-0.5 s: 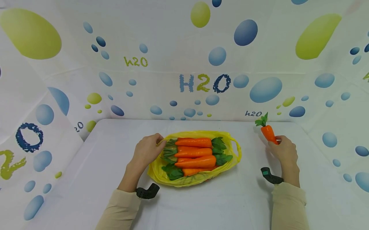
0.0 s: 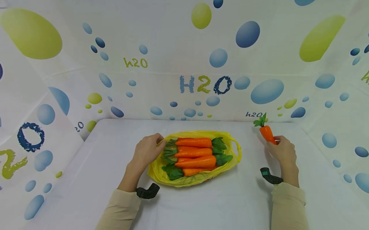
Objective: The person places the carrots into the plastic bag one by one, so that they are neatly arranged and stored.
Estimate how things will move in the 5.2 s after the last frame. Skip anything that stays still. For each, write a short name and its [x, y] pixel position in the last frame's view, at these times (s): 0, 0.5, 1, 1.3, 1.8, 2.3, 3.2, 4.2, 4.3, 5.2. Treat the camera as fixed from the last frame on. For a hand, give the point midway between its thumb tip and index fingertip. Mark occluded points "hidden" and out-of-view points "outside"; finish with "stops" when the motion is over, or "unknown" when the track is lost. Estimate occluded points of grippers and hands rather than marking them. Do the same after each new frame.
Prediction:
orange carrot with green leaves: [268, 133] [268, 130] [267, 127] [266, 125] [260, 121] [249, 118] [223, 124] [214, 129] stops

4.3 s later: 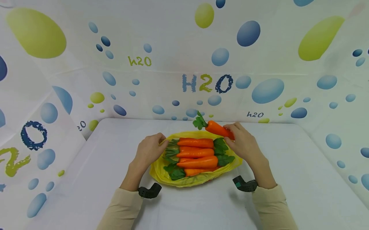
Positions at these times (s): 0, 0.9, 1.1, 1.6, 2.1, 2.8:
orange carrot with green leaves: [216, 128] [214, 129] [209, 128] [198, 136] [189, 145] [188, 146]
right hand: [220, 133] [218, 133] [214, 133] [204, 139] [197, 147] [194, 148]

